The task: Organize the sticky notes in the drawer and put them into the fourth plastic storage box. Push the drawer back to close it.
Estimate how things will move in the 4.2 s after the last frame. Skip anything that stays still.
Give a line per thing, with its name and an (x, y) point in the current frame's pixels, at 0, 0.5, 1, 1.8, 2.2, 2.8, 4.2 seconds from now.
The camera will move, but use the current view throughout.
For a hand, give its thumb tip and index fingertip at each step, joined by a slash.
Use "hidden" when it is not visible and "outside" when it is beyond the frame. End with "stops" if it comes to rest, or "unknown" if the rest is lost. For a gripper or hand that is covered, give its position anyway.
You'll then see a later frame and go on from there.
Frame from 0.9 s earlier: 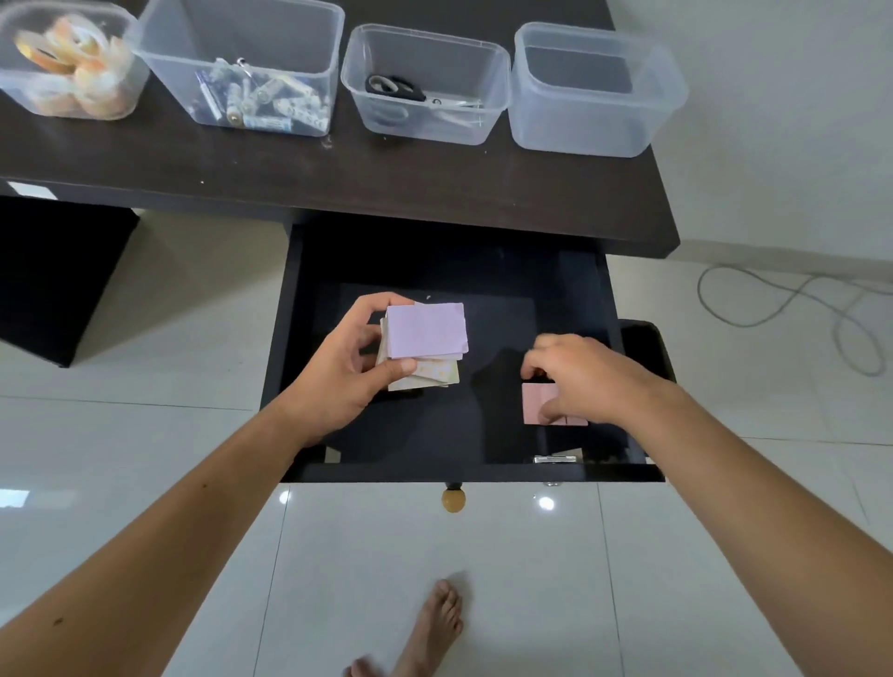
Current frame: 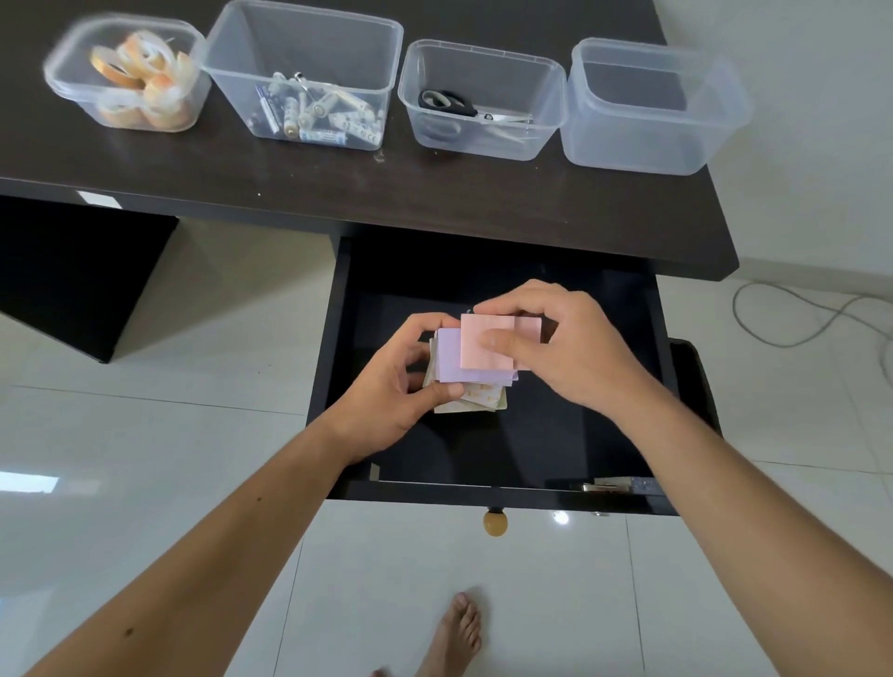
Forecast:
stack of purple and pale sticky notes: (469, 370) (477, 360) (616, 184) (652, 107) (652, 110) (658, 90) (641, 125)
pink sticky note pad: (500, 342) (481, 334) (607, 190) (643, 104) (638, 102) (641, 82) (659, 78)
black drawer with round knob: (495, 388) (495, 388) (495, 388) (495, 388) (495, 388) (495, 388) (477, 351)
left hand: (462, 390)/(460, 327) (469, 371)/(464, 307) (632, 133)/(561, 115) (634, 73)/(633, 98) (624, 77)/(614, 81) (633, 52)/(615, 51) (444, 510)/(435, 472)
right hand: (488, 337)/(476, 313) (495, 328)/(511, 287) (642, 174)/(640, 152) (669, 82)/(660, 86) (667, 78)/(655, 94) (667, 61)/(676, 54) (563, 534)/(583, 482)

